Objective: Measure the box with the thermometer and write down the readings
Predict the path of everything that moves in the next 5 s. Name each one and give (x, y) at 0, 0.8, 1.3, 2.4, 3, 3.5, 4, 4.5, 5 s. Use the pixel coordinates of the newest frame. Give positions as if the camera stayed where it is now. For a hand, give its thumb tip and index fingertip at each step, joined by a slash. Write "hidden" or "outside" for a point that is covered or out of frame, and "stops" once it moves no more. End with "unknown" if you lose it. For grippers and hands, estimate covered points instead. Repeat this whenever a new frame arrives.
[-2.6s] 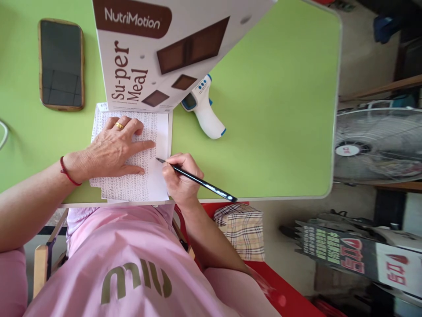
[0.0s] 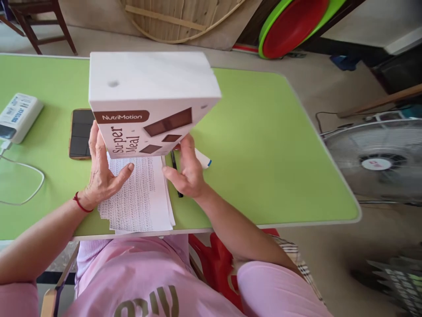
white NutriMotion Super Meal box: (148, 107) (134, 119) (136, 117) (137, 116) (137, 116) (136, 115) (137, 116) (139, 118) (147, 117)
white and blue infrared thermometer: (201, 158) (183, 141) (160, 168) (158, 169) (156, 168) (156, 167) (185, 134) (178, 133) (196, 156)
left hand: (132, 164)/(115, 128) (123, 156)/(98, 123) (123, 155)/(101, 122) (125, 158)/(102, 121) (125, 157)/(101, 120) (126, 158)/(102, 120) (126, 158)/(110, 123) (128, 157)/(113, 128) (129, 159)/(125, 140)

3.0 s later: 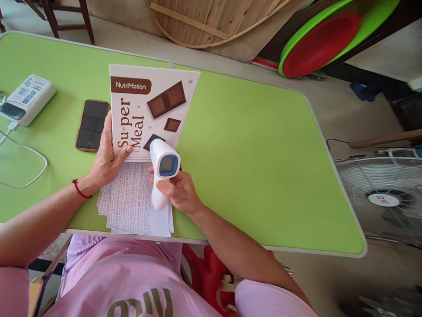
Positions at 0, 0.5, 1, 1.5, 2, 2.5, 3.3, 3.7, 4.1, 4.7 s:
white NutriMotion Super Meal box: (151, 112) (151, 111) (151, 112) (153, 115) (161, 115) (164, 122) (172, 120) (175, 120) (175, 122) (176, 123)
white and blue infrared thermometer: (164, 169) (163, 168) (196, 138) (190, 136) (206, 162) stops
black pen: (182, 178) (182, 178) (182, 178) (182, 178) (182, 178) (183, 182) (205, 222) (203, 216) (196, 218) (194, 219)
left hand: (132, 153)/(113, 111) (133, 154)/(114, 111) (133, 154)/(122, 116) (135, 153)/(124, 122) (136, 156)/(134, 136) (142, 162)/(130, 129) (138, 173)/(135, 140) (139, 163)/(135, 137) (141, 179)/(139, 142) (140, 172)/(135, 142)
right hand: (151, 181)/(155, 184) (152, 182)/(156, 183) (189, 148)/(199, 138) (185, 155)/(184, 138) (172, 166)/(174, 140) (181, 162)/(173, 158) (188, 204)/(178, 195) (169, 200)/(170, 203) (166, 199)/(166, 203) (165, 200)/(166, 205)

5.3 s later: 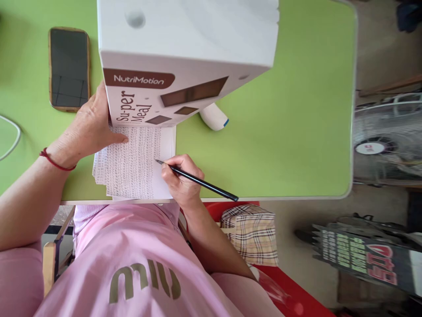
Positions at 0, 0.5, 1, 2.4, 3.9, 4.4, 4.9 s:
white NutriMotion Super Meal box: (177, 63) (177, 63) (177, 64) (176, 64) (165, 76) (166, 91) (154, 89)
white and blue infrared thermometer: (213, 115) (213, 115) (213, 115) (213, 115) hidden hidden (243, 63)
black pen: (197, 180) (199, 180) (199, 182) (200, 181) (179, 161) stops
left hand: (136, 138)/(131, 93) (133, 138)/(128, 93) (132, 137)/(128, 96) (136, 138)/(130, 92) (134, 132)/(120, 103) (138, 137)/(119, 103) (139, 134)/(134, 95)
right hand: (165, 164)/(167, 170) (166, 163)/(168, 169) (167, 164)/(168, 171) (168, 163)/(170, 169) (183, 115)/(195, 97) (183, 113)/(192, 102) (230, 80)/(222, 79)

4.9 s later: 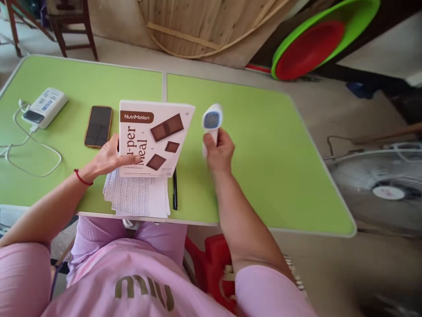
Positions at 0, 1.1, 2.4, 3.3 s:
white NutriMotion Super Meal box: (153, 137) (156, 143) (157, 142) (159, 124)
white and blue infrared thermometer: (212, 126) (162, 189) (162, 189) (193, 157)
left hand: (143, 163)/(141, 140) (139, 176)/(146, 151) (136, 173)/(140, 142) (138, 157)/(132, 122)
right hand: (204, 135)/(203, 133) (154, 201)/(151, 197) (155, 201)/(150, 201) (191, 165)/(198, 160)

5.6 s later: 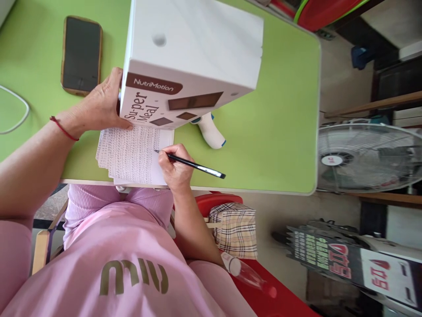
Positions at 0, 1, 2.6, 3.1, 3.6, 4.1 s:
black pen: (190, 164) (192, 163) (195, 162) (194, 163) (201, 169) (174, 155)
left hand: (134, 120)/(135, 53) (131, 131)/(142, 67) (133, 129)/(143, 85) (135, 131)/(145, 86) (136, 129)/(140, 86) (137, 127)/(137, 85)
right hand: (162, 151)/(161, 157) (163, 151)/(163, 157) (166, 151)/(166, 156) (166, 151)/(166, 156) (178, 149)/(175, 150) (184, 145)/(173, 132)

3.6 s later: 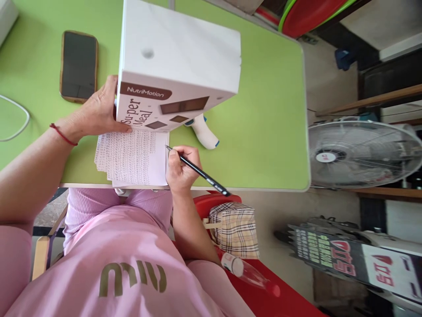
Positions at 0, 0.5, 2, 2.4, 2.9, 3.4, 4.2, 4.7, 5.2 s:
white NutriMotion Super Meal box: (174, 75) (172, 77) (152, 81) (151, 82) (151, 82) (152, 80) (154, 80) stops
white and blue infrared thermometer: (202, 129) (202, 129) (155, 141) stops
black pen: (198, 170) (171, 158) (176, 158) stops
left hand: (133, 134)/(136, 93) (134, 131)/(133, 92) (132, 126)/(126, 101) (130, 127)/(122, 102) (129, 130)/(124, 103) (130, 131)/(128, 103) (131, 128)/(126, 98) unknown
right hand: (174, 151)/(171, 152) (180, 147)/(169, 136) (145, 154)/(141, 153) (142, 157)/(140, 159) stops

